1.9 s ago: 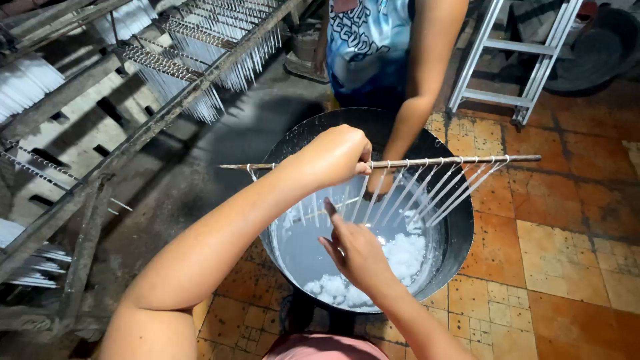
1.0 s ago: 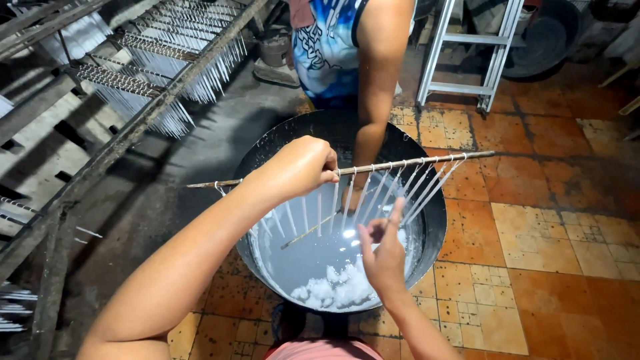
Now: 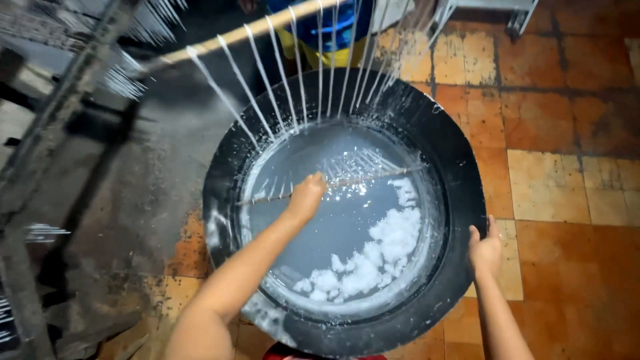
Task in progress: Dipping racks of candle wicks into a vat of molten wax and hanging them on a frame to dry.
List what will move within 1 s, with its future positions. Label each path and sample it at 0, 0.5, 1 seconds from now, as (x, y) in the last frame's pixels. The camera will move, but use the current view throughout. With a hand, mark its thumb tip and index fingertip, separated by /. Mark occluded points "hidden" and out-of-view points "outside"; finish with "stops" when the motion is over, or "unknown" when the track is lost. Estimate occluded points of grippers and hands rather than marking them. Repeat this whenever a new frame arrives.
wooden rod of candle wicks: (328, 185) (329, 213) (327, 204)
left hand: (324, 190)/(319, 191) (318, 218)/(322, 218) (326, 206)/(322, 208)

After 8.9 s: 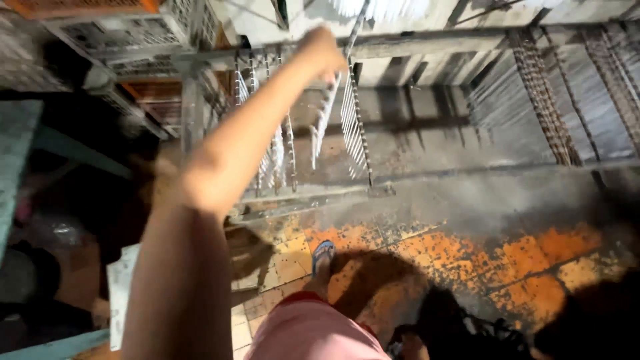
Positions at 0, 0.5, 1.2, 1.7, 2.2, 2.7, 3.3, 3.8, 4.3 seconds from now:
dark rod of candle wicks: (335, 80) (400, 121) outside outside outside outside outside outside outside
left hand: (342, 70)/(334, 64) (395, 121)/(417, 126) outside outside outside outside outside outside outside

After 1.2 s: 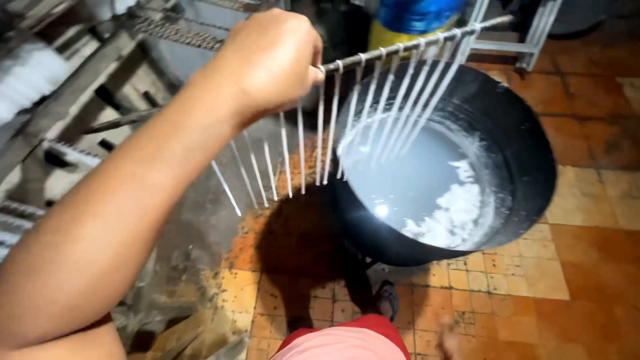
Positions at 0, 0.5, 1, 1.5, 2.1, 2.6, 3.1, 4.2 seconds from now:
dark rod of candle wicks: (310, 73) (458, 86) (416, 139) (403, 180) (401, 172) (461, 97) (515, 83) (404, 180)
left hand: (315, 76)/(312, 73) (451, 91)/(448, 88) (414, 141)/(411, 141) (399, 182)/(396, 182) (392, 175)/(395, 175) (456, 99)/(451, 100) (505, 86)/(504, 87) (395, 183)/(398, 181)
right hand: (451, 311)/(440, 329) (537, 179)/(548, 186) (539, 182)/(545, 191) (546, 172)/(548, 180) (547, 174)/(550, 181) (533, 181)/(542, 182) (533, 182)/(535, 181) (549, 178)/(549, 180)

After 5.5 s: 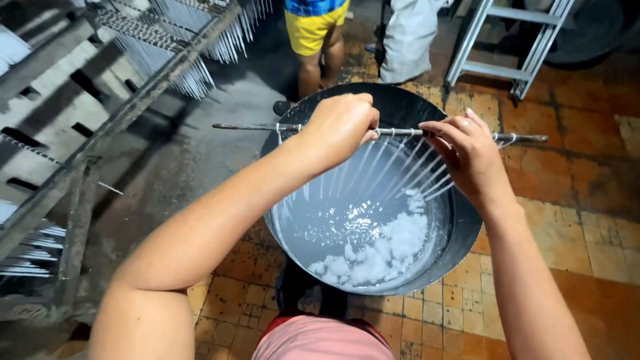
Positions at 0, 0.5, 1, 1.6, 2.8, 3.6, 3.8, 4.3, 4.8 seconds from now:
dark rod of candle wicks: (380, 132) (378, 136) (373, 143) (362, 150) (346, 197) (385, 152) (386, 159) (363, 166) (350, 183)
left hand: (373, 138)/(366, 129) (358, 141)/(352, 131) (299, 150)/(298, 139) (367, 159)/(360, 148) (338, 199)/(345, 197) (399, 158)/(383, 144) (402, 165)/(383, 151) (369, 173)/(362, 163) (348, 187)/(346, 184)
right hand: (427, 140)/(421, 125) (430, 144)/(424, 128) (433, 149)/(425, 134) (403, 154)/(397, 138) (474, 215)/(488, 213) (472, 226)/(480, 222) (471, 225)/(479, 223) (472, 228)/(477, 226) (473, 230)/(480, 234)

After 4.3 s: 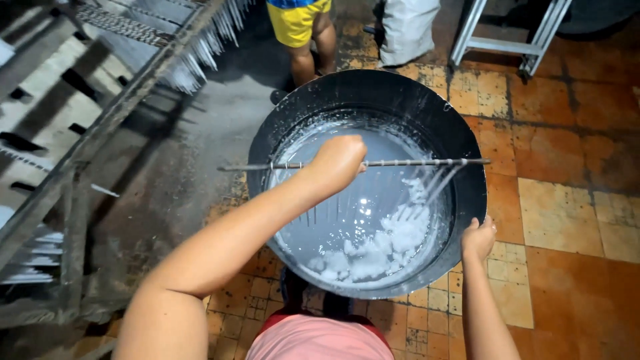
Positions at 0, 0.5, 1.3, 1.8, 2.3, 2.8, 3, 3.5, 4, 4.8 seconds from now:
dark rod of candle wicks: (356, 164) (347, 177) (345, 198) (354, 152) (373, 108) (361, 104) (345, 113) (342, 164) (344, 158) (354, 93)
left hand: (362, 171)/(354, 161) (345, 180)/(343, 178) (340, 200)/(342, 201) (354, 155)/(349, 152) (373, 117)/(363, 106) (363, 111)/(357, 102) (352, 116)/(345, 111) (337, 166)/(340, 165) (340, 160)/(340, 161) (353, 87)/(353, 94)

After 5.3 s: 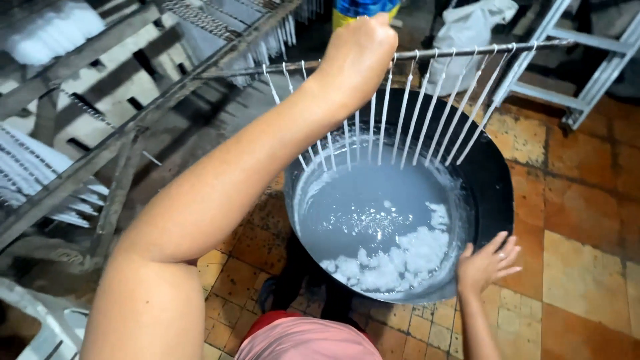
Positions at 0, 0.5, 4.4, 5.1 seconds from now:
dark rod of candle wicks: (384, 58) outside (17, 122) hidden
thin rod of candle wicks: (90, 110) (90, 110) (78, 99) (5, 34)
left hand: (382, 60)/(376, 50) outside (78, 96)/(76, 98) (35, 35)/(29, 38)
right hand: (470, 246)/(507, 234) (249, 261)/(237, 250) (296, 221)/(292, 213) (258, 217)/(258, 212)

